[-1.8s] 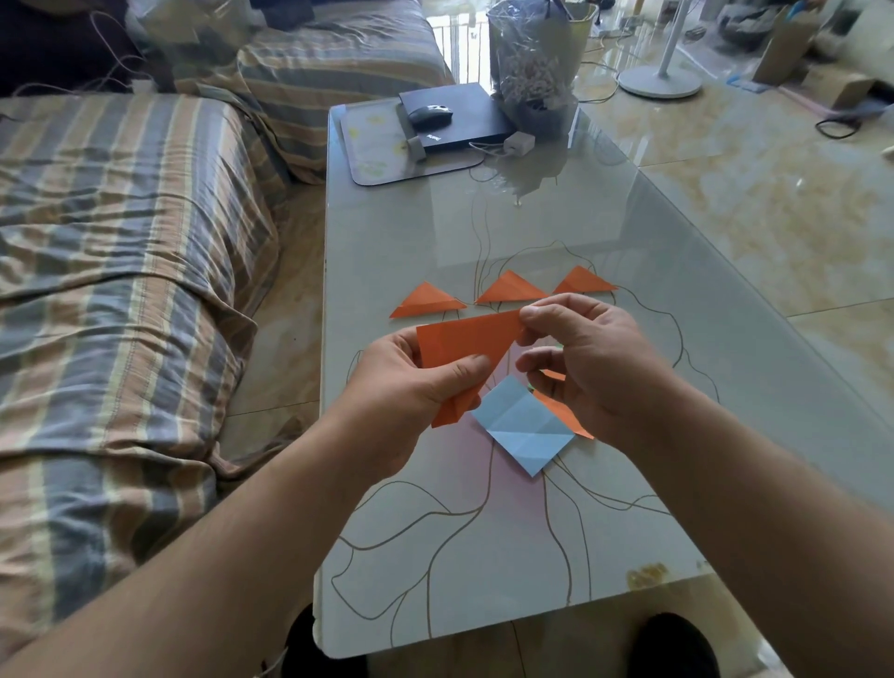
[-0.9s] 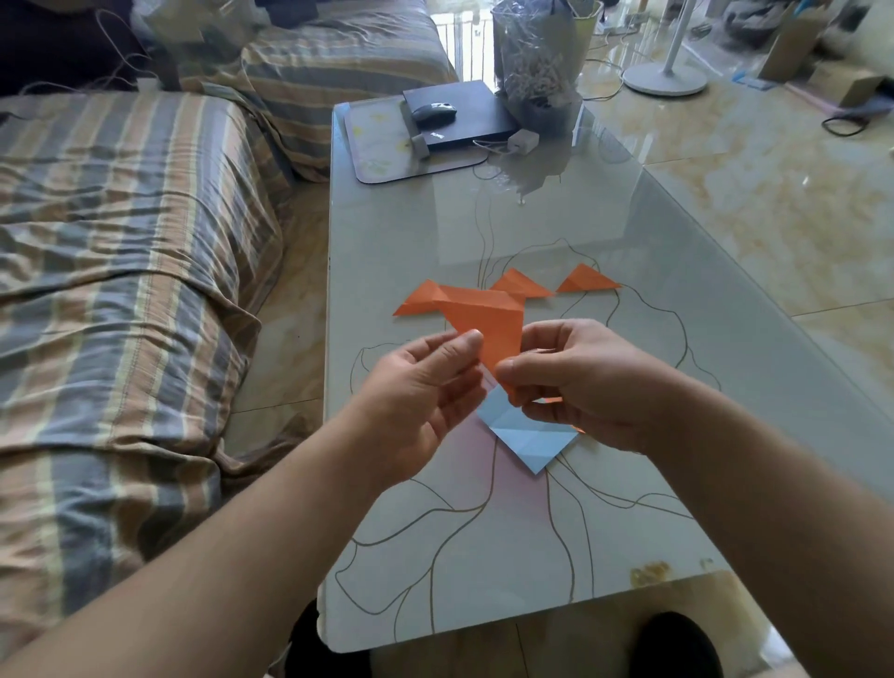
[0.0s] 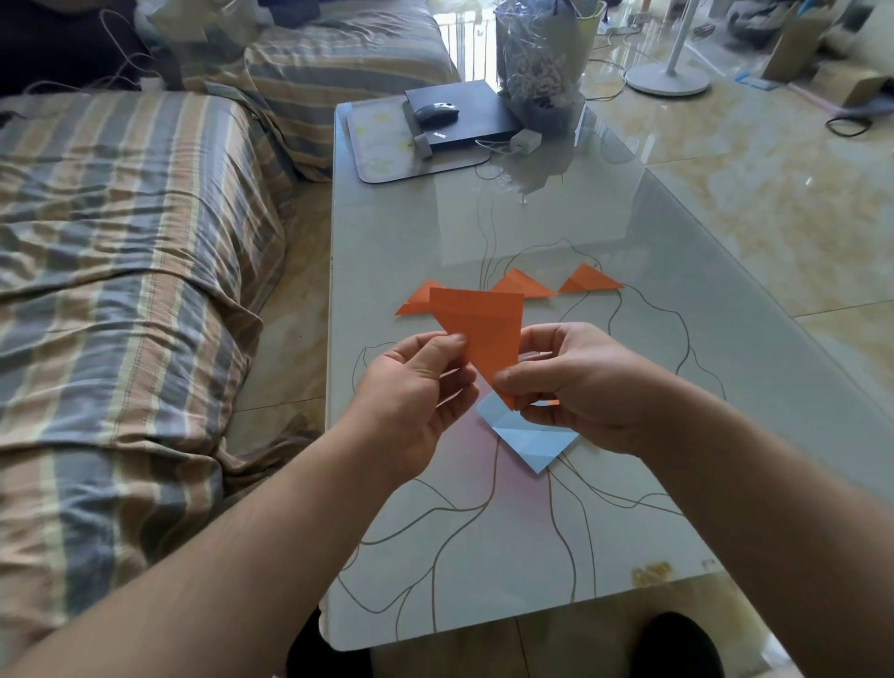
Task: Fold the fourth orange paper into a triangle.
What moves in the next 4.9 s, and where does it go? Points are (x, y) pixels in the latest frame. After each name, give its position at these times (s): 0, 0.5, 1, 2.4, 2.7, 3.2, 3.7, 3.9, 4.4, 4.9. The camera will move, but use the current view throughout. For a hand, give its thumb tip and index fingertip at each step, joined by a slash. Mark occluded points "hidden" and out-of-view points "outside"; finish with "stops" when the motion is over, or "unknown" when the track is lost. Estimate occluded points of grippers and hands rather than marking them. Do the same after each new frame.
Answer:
orange folding paper: (486, 330) (483, 353) (489, 418) (488, 326) (491, 327) (489, 303) (488, 293) (488, 288) (480, 294) (476, 307)
left hand: (459, 336)/(459, 339) (438, 331)/(433, 333) (486, 351)/(490, 353) (465, 347)/(437, 297) (440, 346)/(473, 332) (459, 351)/(473, 330) (468, 351)/(468, 333) (467, 347)/(465, 328) (466, 329)/(435, 312) (487, 337)/(451, 319)
right hand: (492, 391)/(490, 367) (490, 389)/(485, 370) (492, 376)/(488, 354) (526, 332)/(542, 327) (533, 363)/(505, 361) (511, 355)/(512, 337) (505, 351)/(509, 335) (509, 341)/(510, 332) (503, 324)/(548, 322) (495, 333)/(518, 318)

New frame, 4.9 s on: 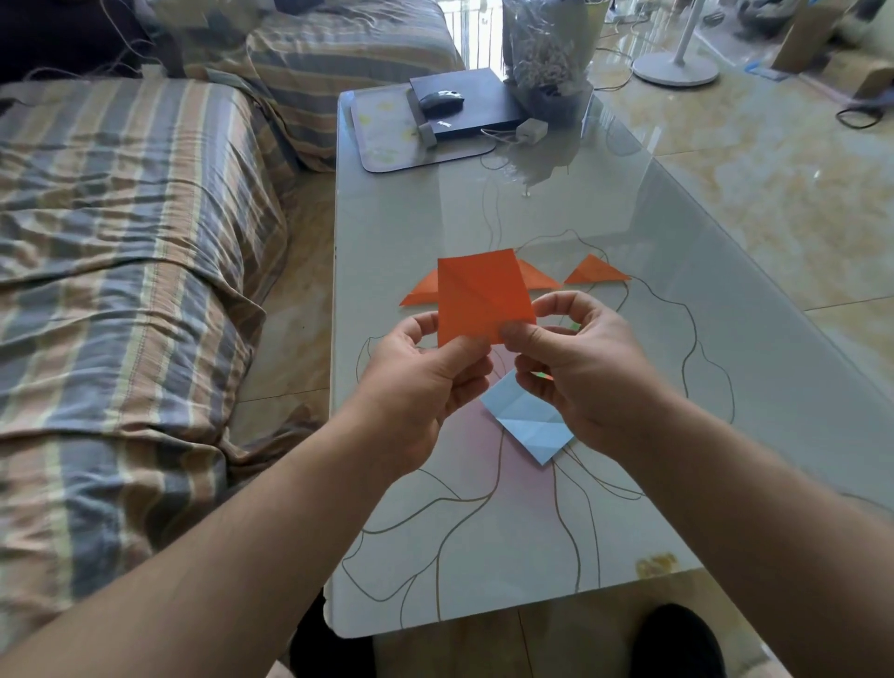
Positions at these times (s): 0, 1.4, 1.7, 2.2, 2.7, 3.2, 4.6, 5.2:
orange folding paper: (483, 296) (472, 286) (470, 288) (485, 278) (473, 291) (522, 347) (505, 403) (509, 403)
left hand: (495, 326)/(458, 309) (497, 327)/(496, 344) (485, 323)/(475, 339) (451, 305)/(484, 329) (465, 323)/(468, 309) (471, 339)/(449, 327) (486, 346)/(494, 338) (489, 343)/(497, 337)
right hand: (502, 322)/(525, 307) (497, 334)/(506, 347) (499, 335)/(507, 346) (509, 327)/(517, 338) (470, 361)/(488, 380) (578, 285)/(583, 260) (507, 341)/(502, 358) (502, 338)/(501, 354)

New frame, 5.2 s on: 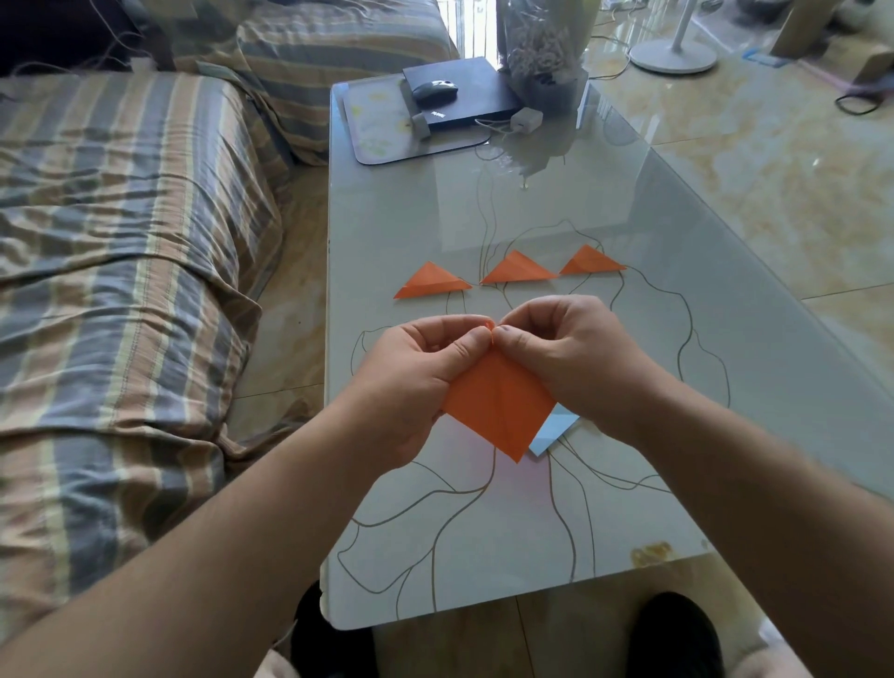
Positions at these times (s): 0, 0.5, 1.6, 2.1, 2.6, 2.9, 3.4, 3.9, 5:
orange folding paper: (501, 394) (503, 396) (503, 391) (510, 387) (508, 383) (521, 384) (524, 381) (522, 383) (511, 395)
right hand: (494, 329)/(494, 345) (489, 329)/(497, 342) (497, 334)/(497, 330) (503, 327)/(496, 323) (497, 336)/(498, 334) (497, 337)/(493, 333) (494, 327)/(494, 332) (496, 332)/(499, 338) (492, 339)/(492, 347)

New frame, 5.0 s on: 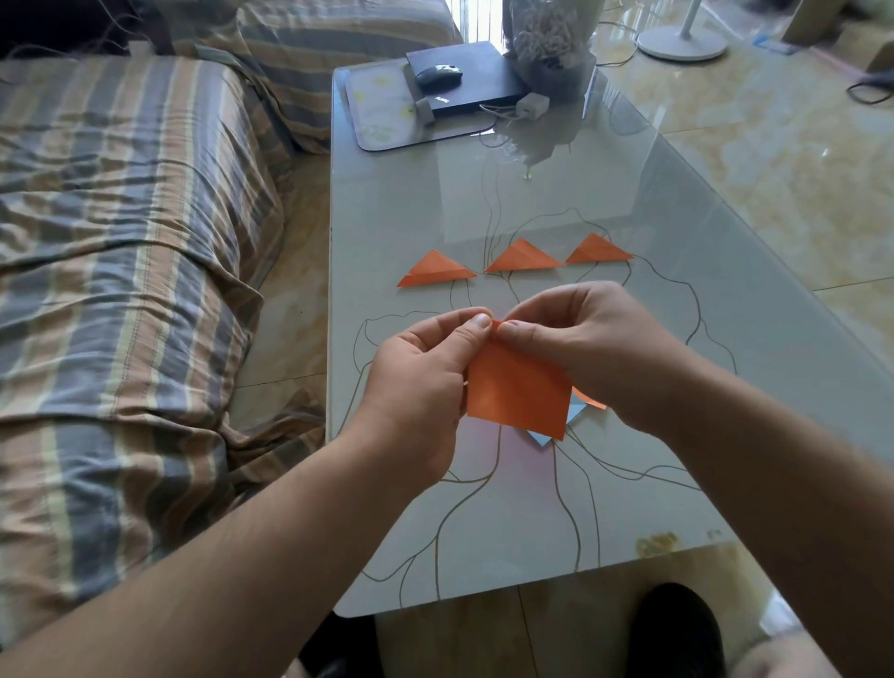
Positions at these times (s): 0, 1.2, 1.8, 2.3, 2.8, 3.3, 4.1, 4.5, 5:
orange folding paper: (518, 383) (519, 387) (520, 395) (509, 397) (498, 391) (504, 395) (473, 361) (481, 304) (482, 325)
left hand: (484, 320)/(489, 318) (496, 334)/(496, 331) (502, 337)/(479, 310) (506, 337)/(476, 292) (496, 334)/(458, 284) (501, 340)/(465, 280) (488, 326)/(456, 262) (455, 310)/(460, 289) (437, 292)/(446, 302)
right hand: (499, 325)/(498, 334) (506, 317)/(501, 336) (510, 326)/(503, 338) (505, 325)/(503, 337) (498, 331)/(495, 338) (501, 330)/(501, 342) (504, 331)/(504, 342) (524, 318)/(522, 311) (539, 303)/(521, 310)

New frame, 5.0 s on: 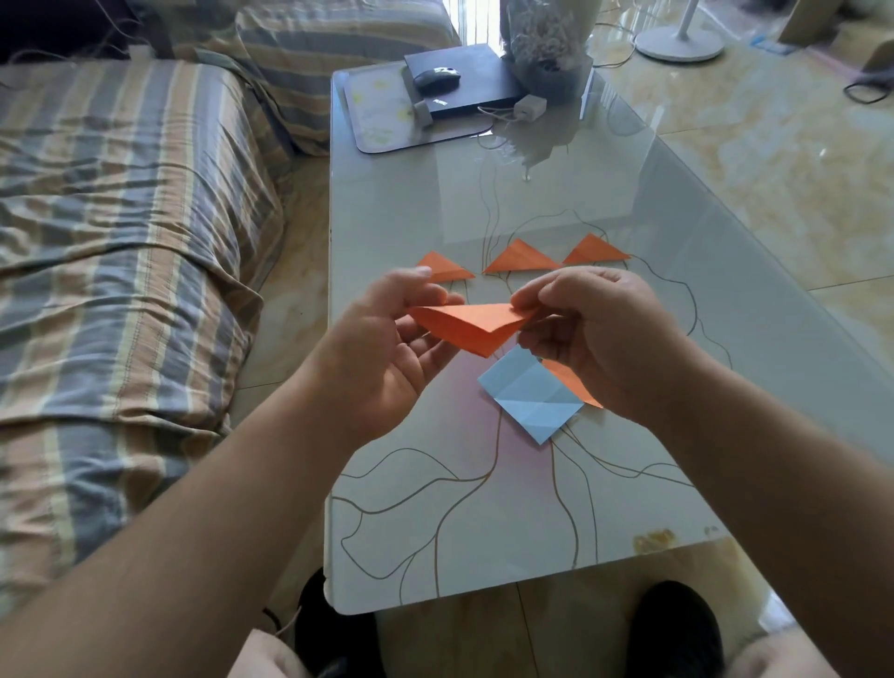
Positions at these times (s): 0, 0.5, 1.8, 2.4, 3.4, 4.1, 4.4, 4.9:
orange folding paper: (479, 324) (505, 346) (522, 373) (516, 353) (503, 357) (516, 348) (518, 340) (499, 336)
left hand: (435, 292)/(443, 302) (471, 345)/(469, 319) (482, 321)/(480, 318) (458, 320)/(458, 320) (468, 349)/(472, 342) (473, 332)/(482, 341) (480, 326)/(485, 332) (468, 320)/(475, 326)
right hand: (535, 303)/(517, 309) (521, 298)/(521, 290) (500, 331)/(491, 331) (520, 324)/(511, 319) (513, 338)/(516, 341) (480, 334)/(482, 337) (493, 326)/(492, 334) (483, 323)/(495, 329)

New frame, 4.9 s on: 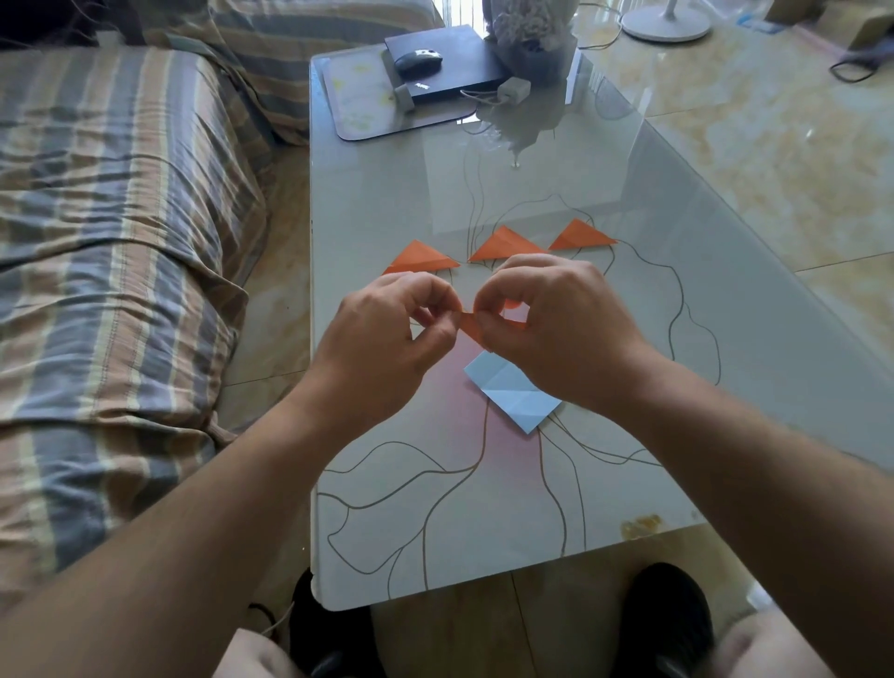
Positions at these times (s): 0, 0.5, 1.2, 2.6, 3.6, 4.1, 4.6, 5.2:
orange folding paper: (481, 326) (476, 322) (479, 319) (489, 370) (478, 390) (488, 386) (492, 365) (500, 351)
left hand: (449, 310)/(456, 315) (442, 302)/(449, 307) (430, 296)/(437, 303) (452, 340)/(456, 342) (477, 334)/(470, 344) (479, 333)/(479, 337) (471, 330)/(473, 335) (469, 332)/(471, 347)
right hand: (465, 313)/(477, 318) (480, 298)/(479, 313) (500, 300)/(496, 316) (481, 336)/(481, 332) (476, 326)/(478, 338) (480, 311)/(485, 330) (485, 301)/(485, 317) (503, 281)/(499, 298)

